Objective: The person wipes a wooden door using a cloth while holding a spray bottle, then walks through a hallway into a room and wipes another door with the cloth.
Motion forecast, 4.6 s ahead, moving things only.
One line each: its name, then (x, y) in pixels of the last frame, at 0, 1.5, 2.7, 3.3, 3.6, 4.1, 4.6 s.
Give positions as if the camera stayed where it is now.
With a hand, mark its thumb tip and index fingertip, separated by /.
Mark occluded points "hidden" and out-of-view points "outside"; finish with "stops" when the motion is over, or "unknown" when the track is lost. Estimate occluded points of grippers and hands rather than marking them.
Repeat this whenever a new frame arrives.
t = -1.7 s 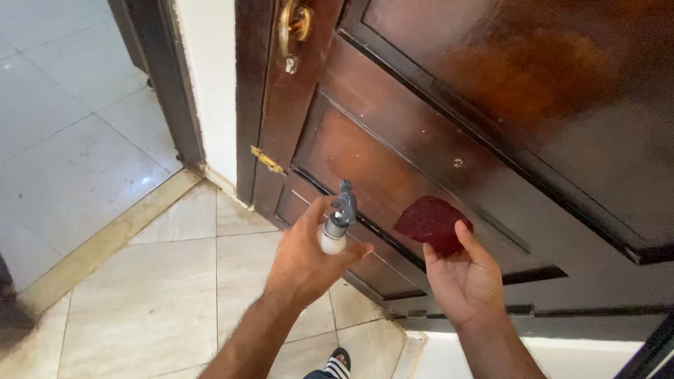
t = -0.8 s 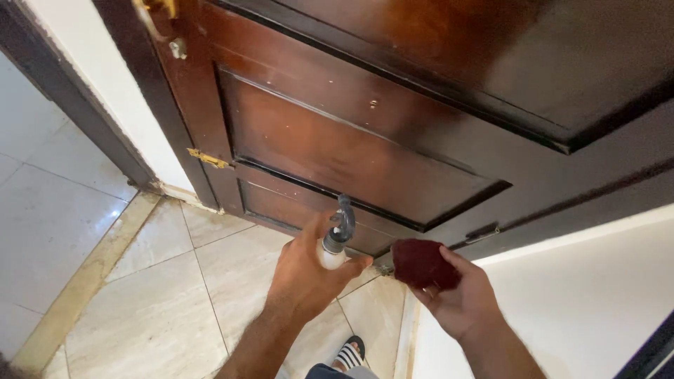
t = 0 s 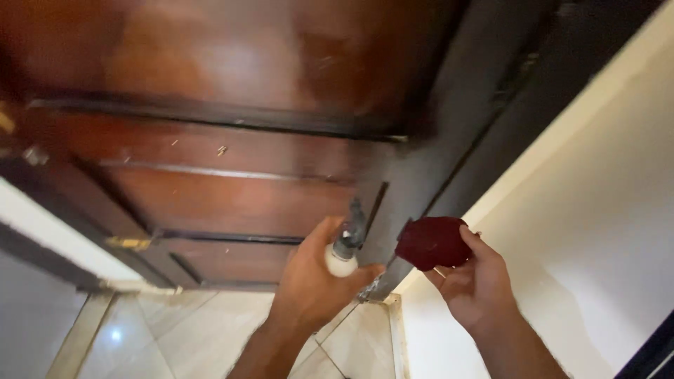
white spray bottle with gray trigger: (342, 256) (357, 151) (359, 102) (334, 117) (332, 118) (317, 136) (236, 132)
dark red cloth: (433, 243) (512, 24) hidden hidden outside outside outside
left hand: (381, 268)/(353, 223) (395, 169)/(381, 124) (403, 116)/(389, 76) (378, 126)/(362, 92) (377, 126)/(357, 89) (358, 141)/(339, 103) (271, 129)/(243, 99)
right hand: (466, 229)/(448, 226) (451, 54)/(494, 5) unknown

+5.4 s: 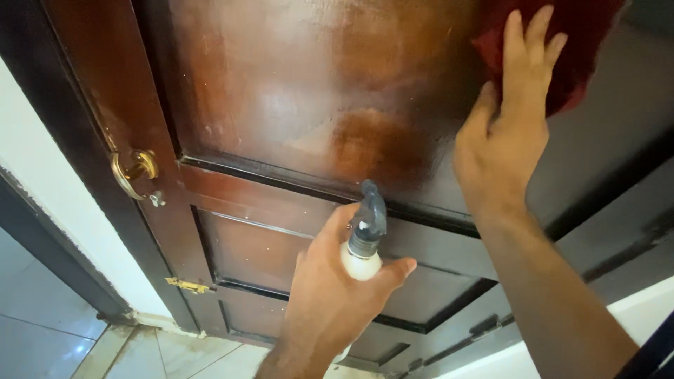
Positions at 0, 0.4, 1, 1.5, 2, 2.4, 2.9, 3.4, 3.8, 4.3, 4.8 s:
white spray bottle with gray trigger: (361, 257) (343, 258) (338, 259) (336, 260) (322, 257) (330, 255) (326, 262) (322, 272) (326, 277) (327, 284) (331, 277)
dark red cloth: (550, 47) (469, 25) outside outside outside outside outside outside outside (499, 27) (460, 16)
left hand: (410, 266)/(376, 225) (390, 266)/(360, 221) (388, 266)/(358, 218) (387, 271)/(357, 218) (373, 267)/(340, 214) (385, 269)/(351, 214) (379, 275)/(344, 218) (379, 283)/(340, 225) (385, 289)/(345, 230) (382, 296)/(343, 235) (382, 289)/(346, 234)
right hand: (487, 93)/(510, 28) (494, 66)/(479, 12) outside outside outside outside outside outside outside (454, 79)/(508, 6) (450, 65)/(447, 2)

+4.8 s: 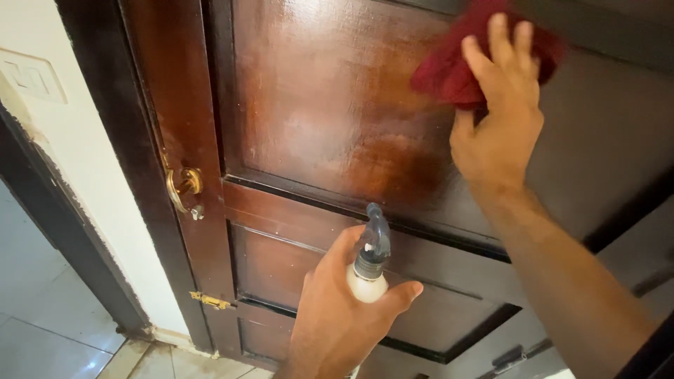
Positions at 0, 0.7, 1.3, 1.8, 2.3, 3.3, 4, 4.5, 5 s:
white spray bottle with gray trigger: (368, 279) (354, 262) (351, 262) (358, 263) (369, 263) (345, 263) (361, 286) (335, 297) (335, 298)
dark red cloth: (482, 58) outside outside outside outside outside (455, 141) (548, 62) (388, 178)
left hand: (416, 290)/(380, 242) (402, 268)/(368, 225) (399, 267)/(365, 224) (406, 272)/(372, 229) (417, 272)/(381, 227) (394, 274)/(361, 231) (415, 297)/(371, 246) (387, 302)/(347, 261) (389, 293)/(338, 258)
right hand: (474, 97)/(472, 48) (500, 30)/outside (511, 5)/outside (508, 20)/outside (502, 3)/outside outside (441, 166)/(452, 111) (504, 98)/(574, 59) (394, 203)/(375, 167)

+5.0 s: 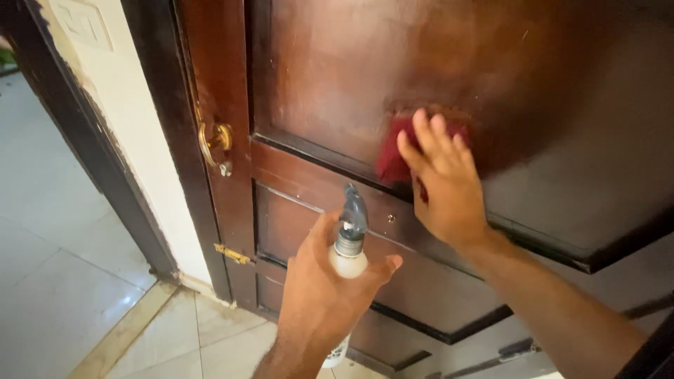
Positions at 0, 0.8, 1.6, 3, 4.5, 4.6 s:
white spray bottle with gray trigger: (348, 256) (378, 287) (360, 358) (213, 263) outside hidden
dark red cloth: (416, 147) (463, 235) (438, 283) (298, 258) outside outside
left hand: (401, 257)/(354, 220) (424, 275)/(375, 263) (401, 339)/(336, 313) (253, 247)/(208, 225) outside unknown
right hand: (418, 175)/(404, 134) (468, 263)/(450, 227) (453, 290)/(440, 268) (309, 242)/(297, 244) outside outside

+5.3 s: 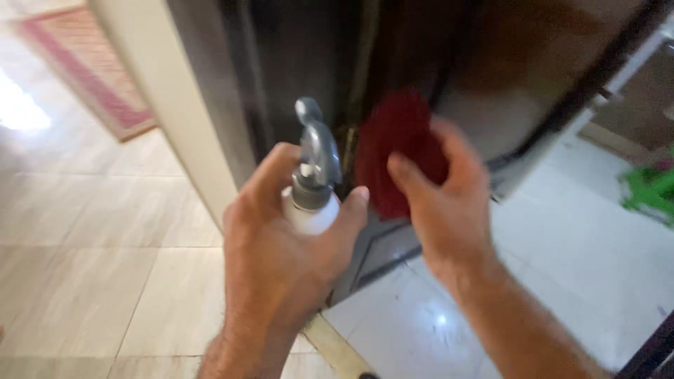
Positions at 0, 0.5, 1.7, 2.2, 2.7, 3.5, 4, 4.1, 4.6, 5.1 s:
white spray bottle with gray trigger: (312, 204) (340, 214) (263, 217) (227, 228) (192, 255) (166, 268) (143, 294) (137, 302) (84, 360) (115, 344)
dark red cloth: (398, 154) outside outside (301, 21) (276, 46) (243, 54) (213, 122) (217, 136) (261, 221) (272, 166)
left hand: (359, 191)/(323, 177) (392, 188)/(329, 156) (326, 191)/(260, 165) (284, 199)/(222, 164) (245, 227)/(186, 194) (217, 238)/(158, 209) (197, 258)/(134, 234) (188, 266)/(126, 242) (139, 313)/(62, 295) (170, 300)/(103, 281)
right hand: (395, 161)/(411, 125) (310, 9)/outside outside (282, 56)/outside (267, 105)/(224, 38) (229, 143)/(203, 132) (227, 155)/(219, 149) (243, 170)/(230, 149) (277, 235)/(256, 215) (302, 201)/(262, 161)

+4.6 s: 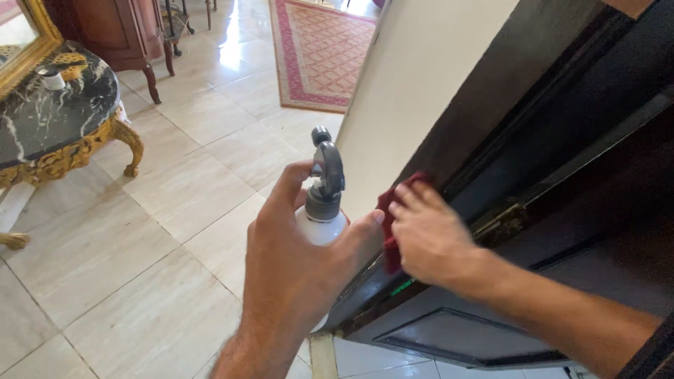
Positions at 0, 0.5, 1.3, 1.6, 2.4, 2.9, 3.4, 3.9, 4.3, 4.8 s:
white spray bottle with gray trigger: (321, 219) (336, 223) (286, 221) (278, 218) (271, 230) (329, 257) (400, 274) (368, 286) (324, 263) (307, 234)
dark red cloth: (400, 219) (457, 185) (481, 179) (552, 99) (521, 142) (454, 211) (481, 285) (451, 227) (410, 238) (398, 233)
left hand: (373, 214)/(330, 176) (388, 221)/(347, 183) (342, 221)/(307, 185) (327, 221)/(299, 179) (313, 240)/(291, 196) (362, 275)/(352, 227) (420, 301)/(407, 255) (397, 309)/(378, 258) (351, 282)/(344, 237) (329, 251)/(333, 218)
right hand: (408, 237)/(397, 213) (458, 224)/(456, 177) (475, 178)/(513, 163) (563, 102)/(636, 90) (495, 150)/(564, 140) (434, 211)/(478, 203) (516, 278)/(505, 263) (486, 214)/(480, 206) (445, 227)/(425, 214) (435, 225)/(418, 204)

